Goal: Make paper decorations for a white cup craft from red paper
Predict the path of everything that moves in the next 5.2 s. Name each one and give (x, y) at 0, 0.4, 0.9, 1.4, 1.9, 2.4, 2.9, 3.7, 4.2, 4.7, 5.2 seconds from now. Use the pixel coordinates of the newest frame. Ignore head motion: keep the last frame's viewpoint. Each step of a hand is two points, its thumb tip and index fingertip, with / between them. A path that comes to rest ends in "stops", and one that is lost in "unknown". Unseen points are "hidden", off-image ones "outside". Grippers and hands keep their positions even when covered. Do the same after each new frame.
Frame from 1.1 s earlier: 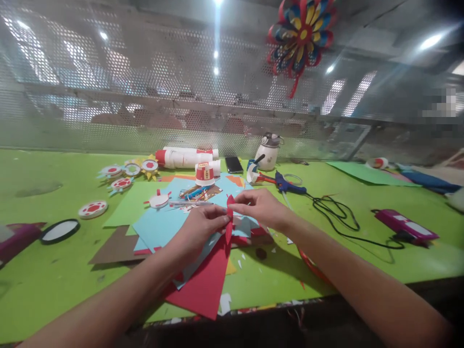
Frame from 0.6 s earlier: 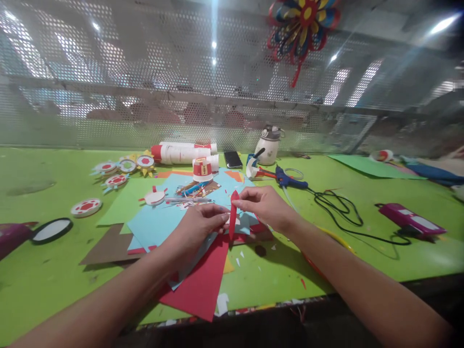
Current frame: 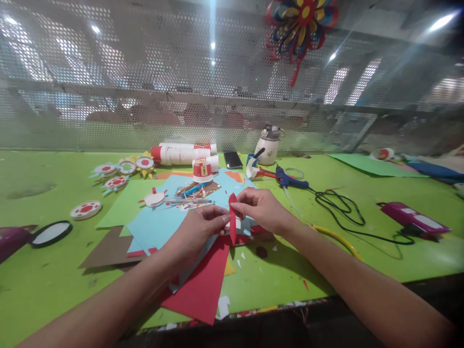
left hand: (235, 219)/(231, 219) (235, 219)/(231, 217) (236, 219)/(225, 210) (234, 219)/(226, 210) (233, 218)/(225, 209) (233, 218)/(224, 209) (234, 216)/(224, 208) (233, 217)/(224, 208) stops

